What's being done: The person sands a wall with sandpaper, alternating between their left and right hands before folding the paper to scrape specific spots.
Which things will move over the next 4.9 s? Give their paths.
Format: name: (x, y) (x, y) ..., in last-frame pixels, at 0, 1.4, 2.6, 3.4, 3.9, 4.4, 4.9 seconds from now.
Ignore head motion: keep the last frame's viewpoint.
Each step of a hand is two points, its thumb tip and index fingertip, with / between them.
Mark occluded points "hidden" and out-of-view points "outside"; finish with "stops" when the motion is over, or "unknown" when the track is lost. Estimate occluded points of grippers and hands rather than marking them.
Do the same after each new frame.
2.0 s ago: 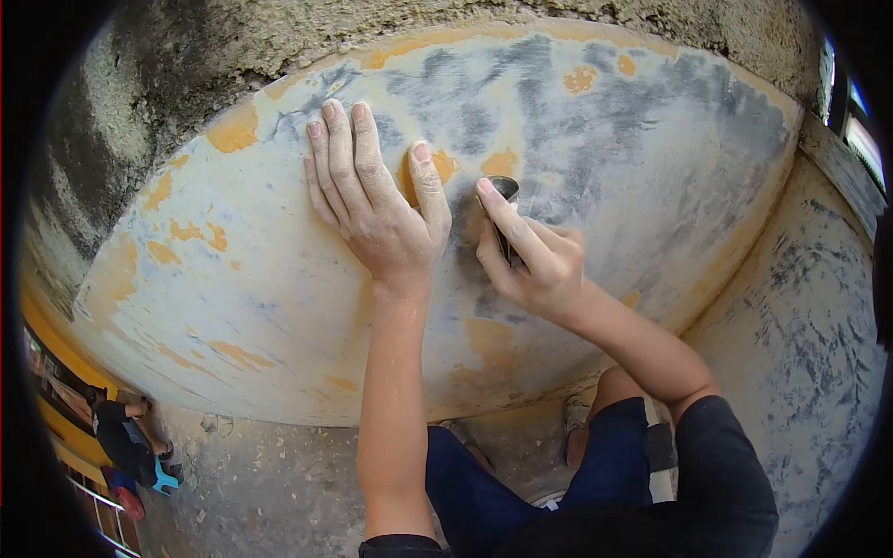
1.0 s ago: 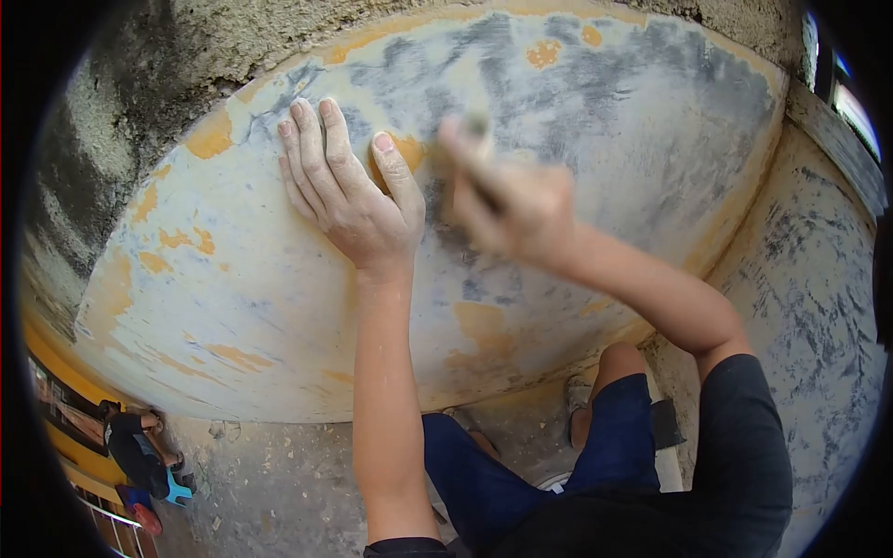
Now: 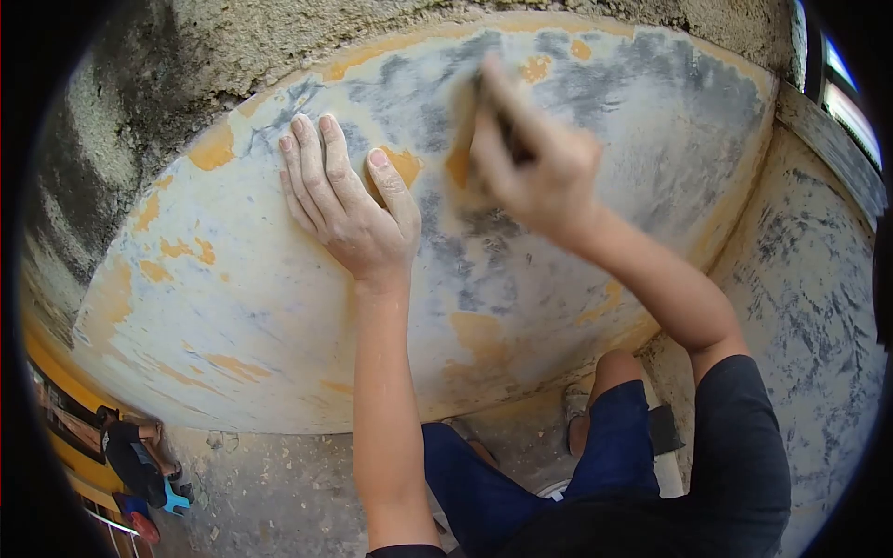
dark folded sandpaper: (505, 126) (474, 165) (451, 206) (472, 134) (461, 194) (464, 202) (487, 143)
left hand: (375, 150)/(326, 113) (366, 154)/(327, 117) (348, 165)/(326, 118) stops
right hand: (483, 123)/(483, 61) (467, 166)/(444, 119) (457, 222)/(418, 203) (455, 130)/(429, 75) (450, 198)/(420, 162) (453, 199)/(415, 175) (462, 145)/(435, 93)

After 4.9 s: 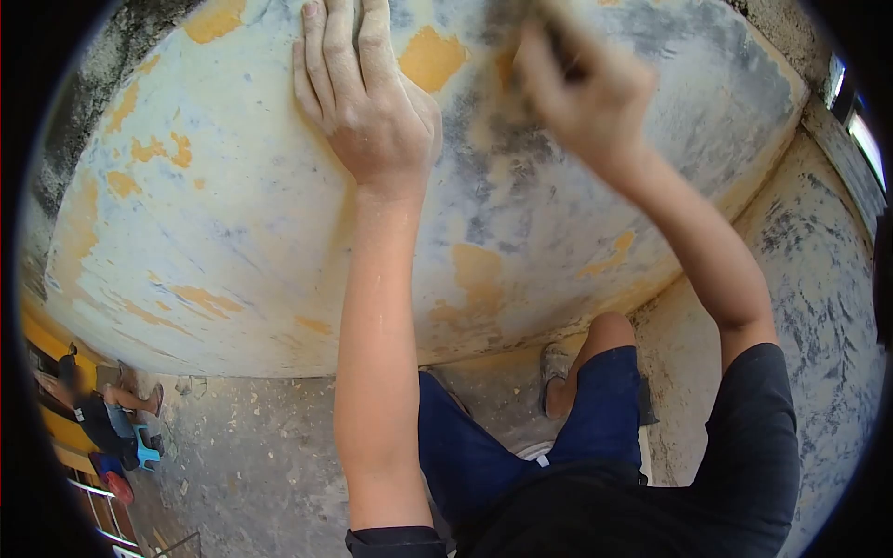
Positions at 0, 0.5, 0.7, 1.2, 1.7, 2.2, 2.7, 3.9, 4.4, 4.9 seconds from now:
dark folded sandpaper: (555, 45) (483, 127) (542, 54) (497, 109) (558, 40) (487, 150) (534, 197) (533, 234) (478, 213) (457, 96)
left hand: (382, 45)/outside (381, 41)/outside (381, 41)/outside (382, 39)/outside (386, 42)/outside (386, 39)/outside (384, 42)/outside (513, 224)/(489, 211) (500, 214)/(488, 193) (498, 128)/(504, 89)
right hand: (521, 43)/outside (486, 155)/(448, 119) (499, 50)/(487, 6) (494, 131)/(461, 82) (515, 26)/outside (501, 157)/(462, 125) (525, 206)/(538, 140) (551, 213)/(514, 207) (546, 210)/(517, 212) (615, 204)/(638, 178)

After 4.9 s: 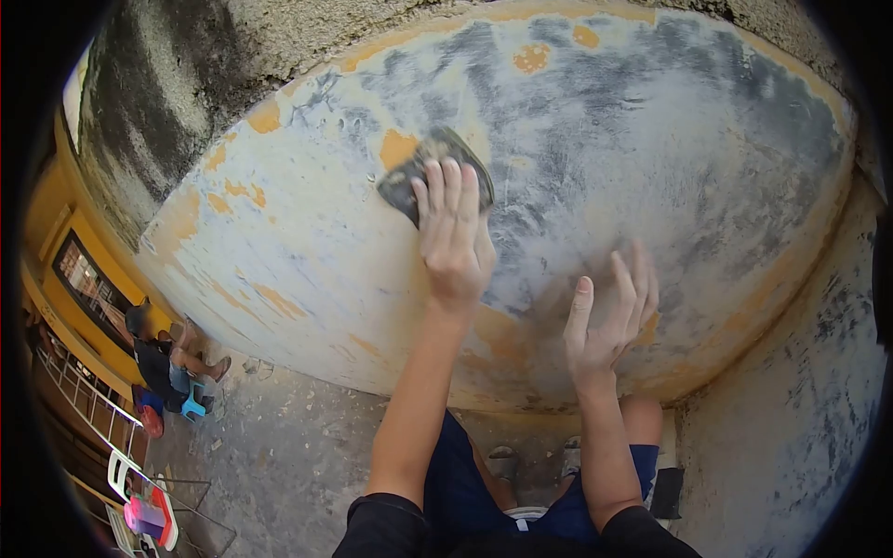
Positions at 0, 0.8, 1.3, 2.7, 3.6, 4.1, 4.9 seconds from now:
dark folded sandpaper: (434, 179) (421, 139) (422, 149) (434, 166) (424, 119) (423, 151) (423, 141)
left hand: (478, 204)/(470, 170) (467, 160)/(457, 119) (463, 170)/(455, 132) (461, 186)/(467, 147) (451, 142)/(462, 97) (450, 167)/(456, 127) (450, 165)/(459, 123)
right hand: (592, 280)/(621, 251) (584, 266)/(625, 231) (586, 263)/(625, 229) (588, 266)/(625, 231) (581, 265)/(622, 229) unknown

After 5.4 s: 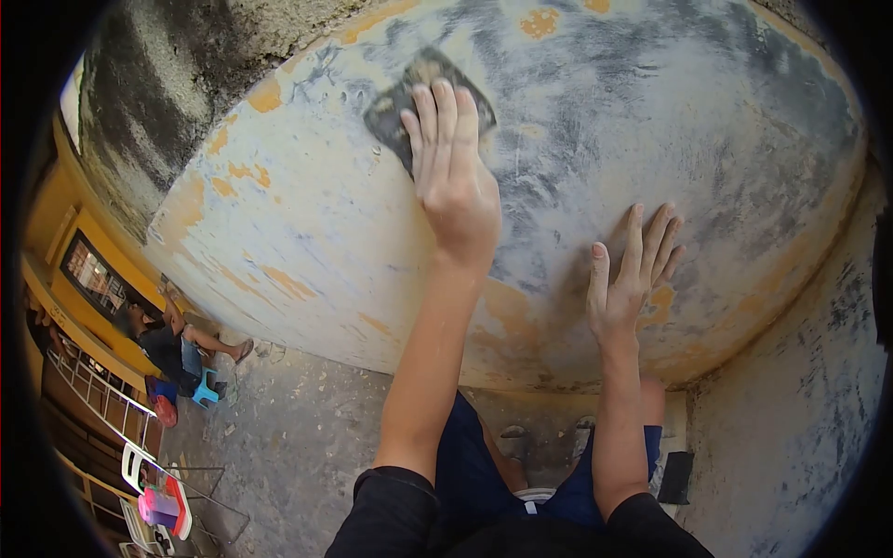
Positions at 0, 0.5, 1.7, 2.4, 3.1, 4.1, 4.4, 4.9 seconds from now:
dark folded sandpaper: (428, 112) (440, 143) (417, 92) (448, 162) (424, 117) (478, 187) (427, 120) (420, 117)
left hand: (461, 131)/(465, 89) (468, 160)/(473, 122) (447, 109)/(453, 64) (470, 177)/(480, 139) (454, 133)/(457, 92) (497, 200)/(497, 158) (455, 138)/(454, 89) (449, 132)/(446, 87)

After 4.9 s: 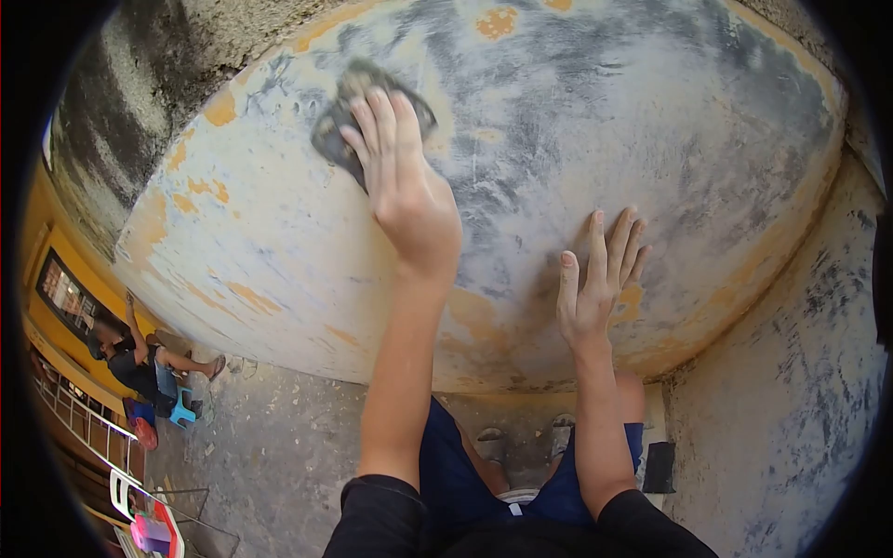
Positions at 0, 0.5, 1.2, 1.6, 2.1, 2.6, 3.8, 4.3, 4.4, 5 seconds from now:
dark folded sandpaper: (373, 126) (398, 157) (377, 127) (374, 123) (385, 139) (397, 155) (359, 108) (390, 122) (401, 139) (417, 176)
left hand: (403, 140)/(399, 94) (418, 170)/(420, 123) (403, 147)/(407, 96) (402, 144)/(408, 96) unknown

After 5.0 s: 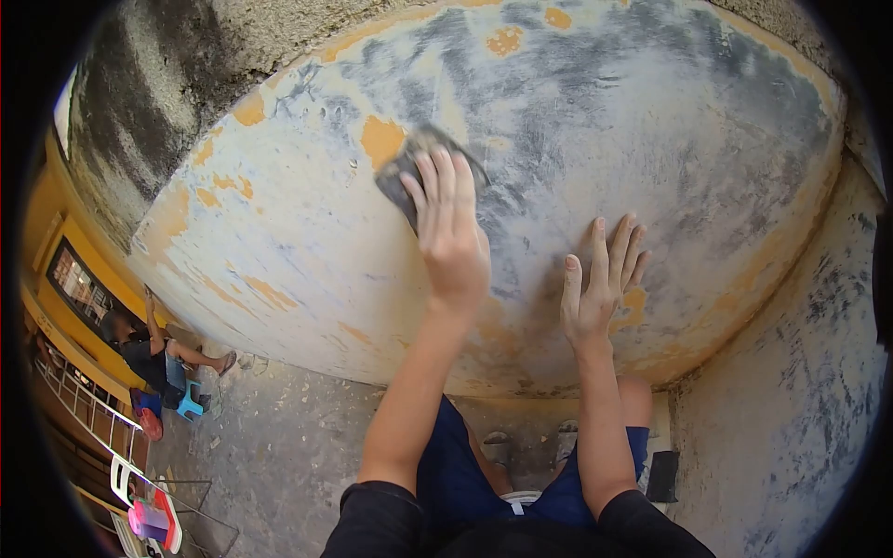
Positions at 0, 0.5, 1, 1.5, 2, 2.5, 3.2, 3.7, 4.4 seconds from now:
dark folded sandpaper: (433, 179) (409, 149) (459, 176) (479, 198) (497, 236) (476, 295) (495, 300) (491, 320) (465, 317)
left hand: (452, 197)/(456, 154) (436, 170)/(441, 122) (478, 201)/(489, 156) (504, 219)/(513, 175) (516, 261)/(529, 219) (442, 289)/(469, 285) (476, 310)/(434, 286) (484, 323)/(443, 278) (456, 323)/(454, 308)

